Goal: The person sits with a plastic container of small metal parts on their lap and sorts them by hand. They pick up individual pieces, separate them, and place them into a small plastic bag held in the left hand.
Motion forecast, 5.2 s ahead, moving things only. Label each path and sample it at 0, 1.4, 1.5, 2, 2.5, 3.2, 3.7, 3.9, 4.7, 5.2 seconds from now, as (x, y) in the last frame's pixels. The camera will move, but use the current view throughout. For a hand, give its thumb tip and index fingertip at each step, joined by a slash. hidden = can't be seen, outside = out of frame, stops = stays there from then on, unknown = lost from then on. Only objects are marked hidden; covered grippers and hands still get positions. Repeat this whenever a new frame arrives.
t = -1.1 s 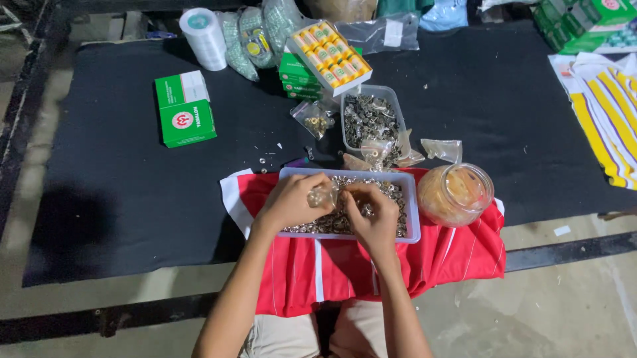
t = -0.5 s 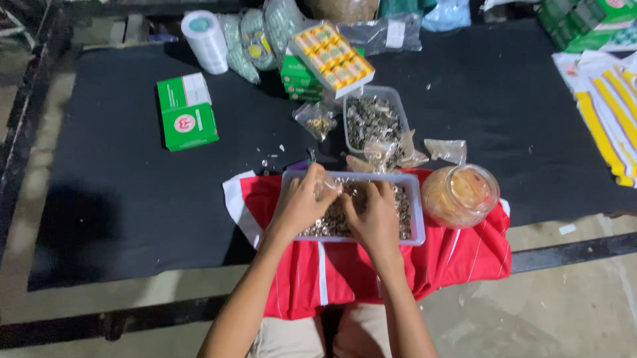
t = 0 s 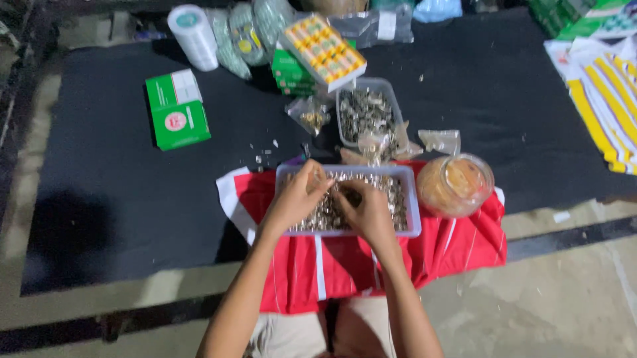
left hand: (330, 183)/(324, 179) (333, 190)/(337, 175) (334, 190)/(338, 175) (332, 191)/(335, 179) (335, 193)/(336, 180) (334, 204)/(338, 180) (330, 195)/(331, 185) (332, 191)/(329, 185) (331, 197)/(336, 184) (331, 195)/(337, 181)
right hand: (334, 196)/(336, 185) (342, 190)/(339, 183) (341, 190)/(337, 180) (338, 193)/(337, 187) (337, 194)/(342, 180) (345, 191)/(342, 185) (354, 186)/(350, 172) (333, 221)/(339, 187) (340, 209)/(334, 186) (339, 202)/(337, 184)

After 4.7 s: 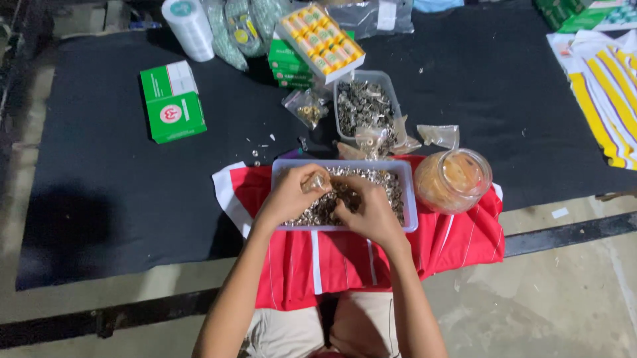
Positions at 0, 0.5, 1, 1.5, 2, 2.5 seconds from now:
small clear plastic bag: (316, 183) (313, 182) (313, 183) (313, 184) (310, 170) (309, 172)
left hand: (327, 190)/(332, 177) (327, 188)/(333, 174) (326, 190)/(332, 174) (327, 190)/(335, 173) (315, 168)/(319, 156) (315, 175)/(321, 161)
right hand: (336, 202)/(329, 179) (335, 196)/(332, 177) (336, 194)/(332, 182) (339, 193)/(335, 180) (345, 192)/(340, 181) (352, 182)/(354, 175)

